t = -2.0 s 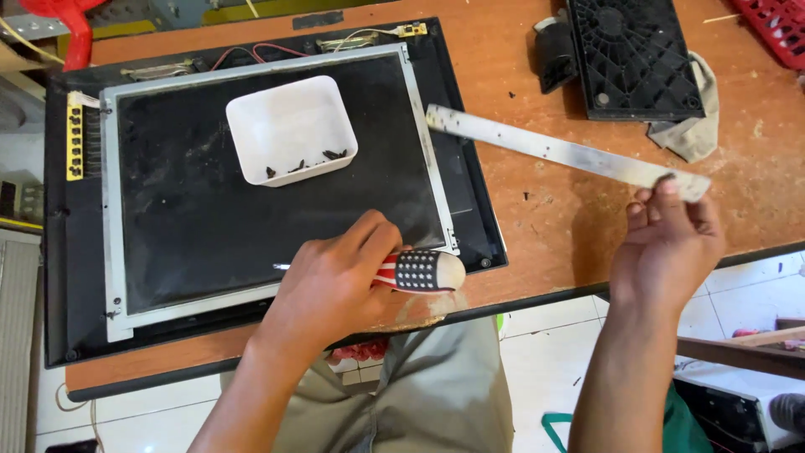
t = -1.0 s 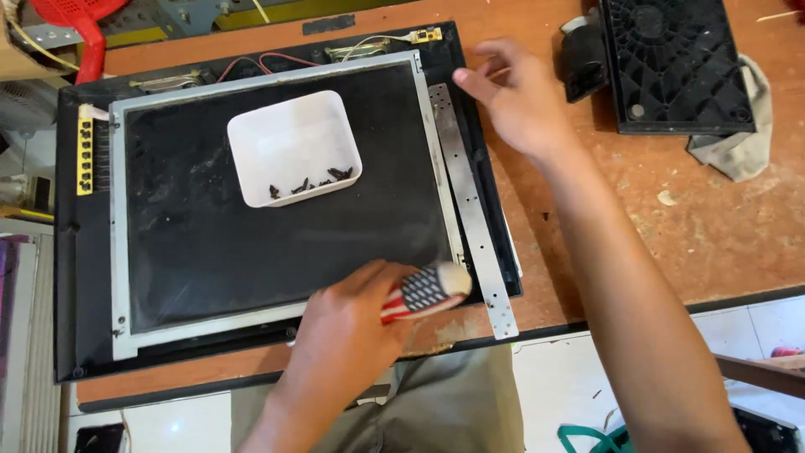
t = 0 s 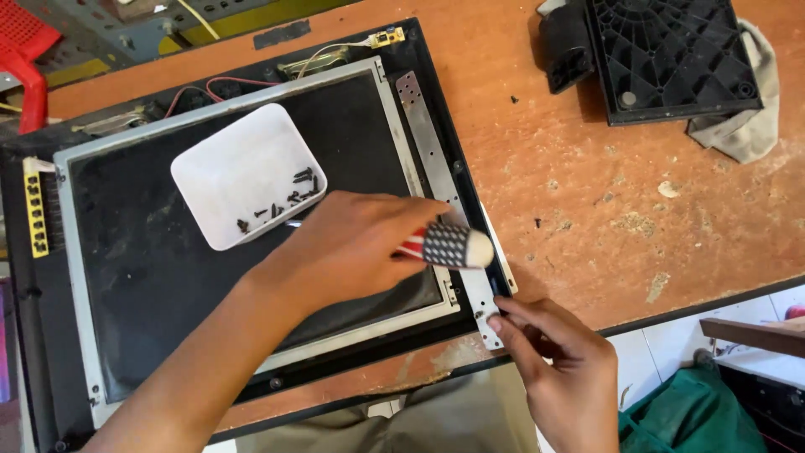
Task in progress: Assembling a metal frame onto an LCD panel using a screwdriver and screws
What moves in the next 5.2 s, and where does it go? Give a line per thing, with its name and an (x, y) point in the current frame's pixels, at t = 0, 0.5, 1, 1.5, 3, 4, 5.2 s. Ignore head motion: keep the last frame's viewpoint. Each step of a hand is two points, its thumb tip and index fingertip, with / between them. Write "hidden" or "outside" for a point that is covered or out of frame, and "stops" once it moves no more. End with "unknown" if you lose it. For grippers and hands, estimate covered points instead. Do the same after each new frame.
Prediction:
perforated silver metal bracket strip: (444, 191) (444, 173) (440, 169) (446, 198) (437, 168) (432, 166) (434, 189)
screwdriver with American flag handle: (418, 243) (436, 273) (396, 214) (399, 184) (422, 268) (442, 276) (437, 285)
left hand: (421, 262)/(446, 215) (444, 267)/(431, 248) (397, 205)/(394, 200) (398, 196)/(383, 182) (413, 259)/(431, 241) (425, 265)/(430, 253) (421, 272)/(435, 261)
right hand: (496, 323)/(497, 303) (495, 308)/(484, 279) (480, 301)/(478, 275) (479, 307)/(476, 268) (483, 232)/(472, 213) (407, 75)/(394, 53) (403, 89)/(402, 84)

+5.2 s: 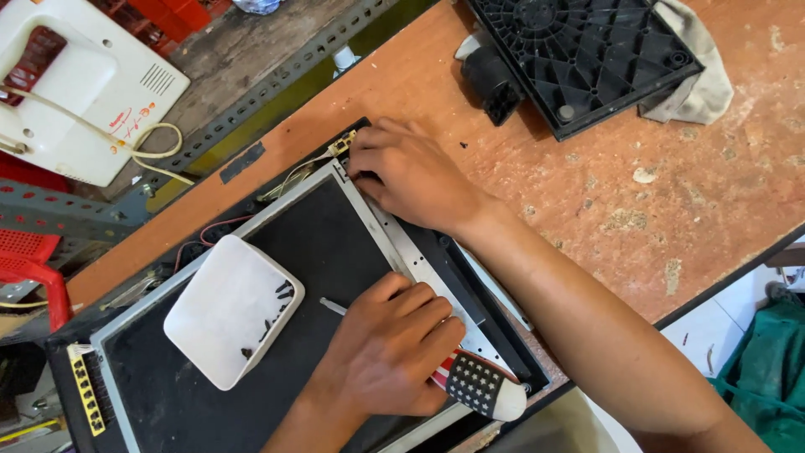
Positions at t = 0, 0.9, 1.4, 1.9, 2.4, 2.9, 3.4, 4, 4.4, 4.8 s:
screwdriver with American flag handle: (445, 370) (437, 354) (436, 357) (436, 357) (435, 360) (429, 355) (429, 354) (426, 354) (417, 356) (417, 354)
left hand: (427, 360)/(435, 348) (428, 338)/(428, 338) (423, 344)/(424, 342) (426, 344)/(428, 340) (427, 344)/(424, 342) (413, 347)/(419, 339) (414, 343)/(419, 341) (428, 348)/(431, 337) (415, 354)/(413, 350) (412, 352)/(418, 345)
right hand: (358, 183)/(356, 180) (501, 395)/(487, 335) (496, 380)/(497, 360) (499, 369)/(498, 363) (500, 368)/(499, 364) (512, 374)/(498, 363) (513, 372)/(491, 358) (476, 394)/(500, 362) (484, 391)/(497, 359) (478, 394)/(501, 356)

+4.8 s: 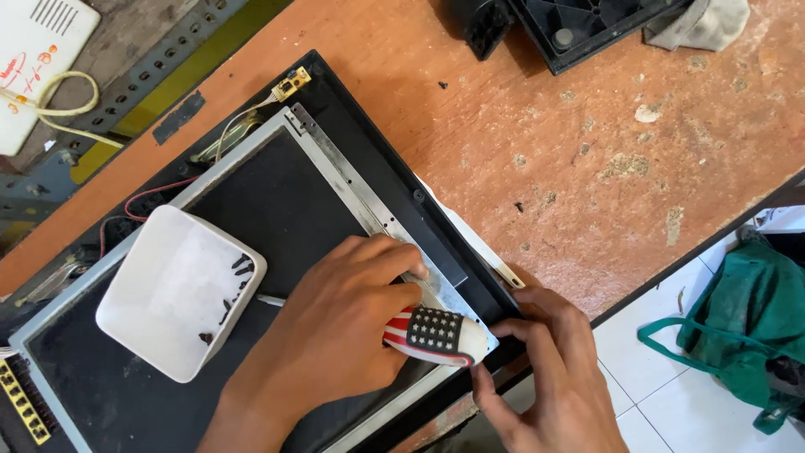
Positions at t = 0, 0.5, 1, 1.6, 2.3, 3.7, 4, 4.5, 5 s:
perforated silver metal bracket strip: (389, 221) (389, 223) (389, 223) (389, 219) (400, 220) (401, 222) (398, 218) (401, 217) (405, 222)
screwdriver with American flag handle: (402, 328) (404, 326) (413, 325) (426, 328) (436, 343) (403, 325) (405, 325) (412, 327) (375, 274)
left hand: (396, 326)/(403, 319) (403, 327)/(408, 324) (396, 326)/(407, 329) (408, 337)/(422, 321) (463, 343)/(422, 327) (390, 315)/(413, 305) (389, 316)/(414, 300) (392, 314)/(417, 300) (389, 250)/(384, 240)
right hand: (471, 366)/(495, 323) (473, 366)/(494, 327) (415, 147)/(413, 141) (320, 102)/(294, 99) (334, 87)/(313, 101) (328, 117)/(326, 105) (332, 100)/(323, 105) (326, 108)/(323, 106) (333, 109)/(325, 100)

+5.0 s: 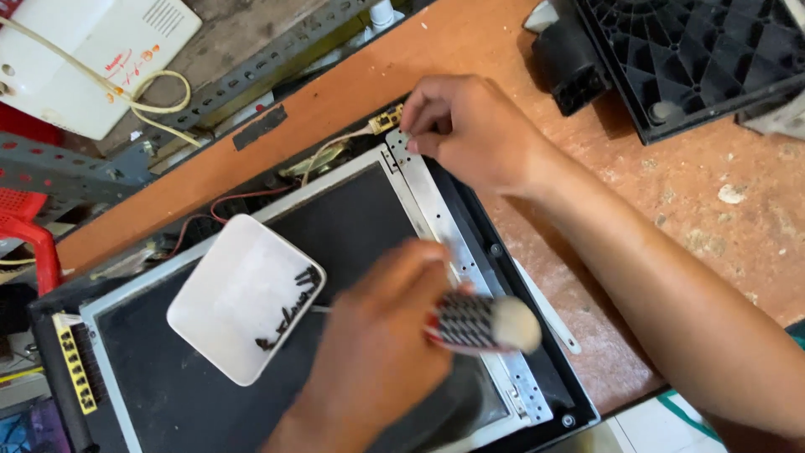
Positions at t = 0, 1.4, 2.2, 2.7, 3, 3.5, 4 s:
screwdriver with American flag handle: (440, 320) outside outside outside stops
LCD panel with silver rim: (296, 333) (299, 354) (301, 346) stops
left hand: (456, 298)/(454, 288) (468, 439)/(474, 428) (505, 452)/outside (501, 451)/outside (496, 450)/outside (501, 450)/outside (504, 449)/outside
right hand: (411, 144)/(406, 136) (417, 157)/(414, 138) (421, 151)/(414, 145) (427, 143)/(406, 130) (439, 142)/(406, 129) (427, 145)/(410, 137) (417, 151)/(411, 141)

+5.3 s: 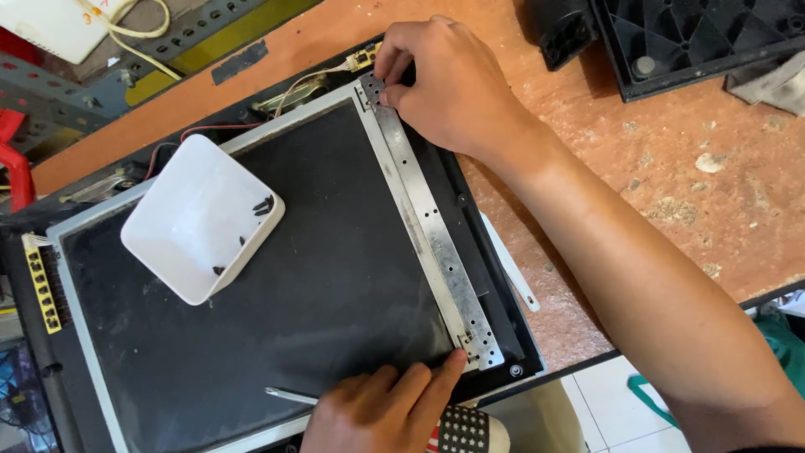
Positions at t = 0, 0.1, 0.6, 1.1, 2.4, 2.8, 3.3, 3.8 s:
screwdriver with American flag handle: (428, 427) (427, 425) (431, 421) (427, 435) (421, 440) (420, 439) (421, 443) outside
left hand: (430, 385)/(459, 351) (444, 391)/(461, 354) (449, 384)/(462, 357) (447, 393)/(452, 374) (438, 408)/(439, 386) (439, 402)/(442, 383) (448, 397)/(441, 386) (366, 434)/(360, 444)
right hand: (390, 93)/(383, 84) (389, 92)/(382, 84) (390, 94)/(382, 84) (396, 91)/(398, 75) (485, 367)/(468, 306) (497, 320)/(459, 263) (451, 285)/(439, 234) (449, 288)/(441, 236)

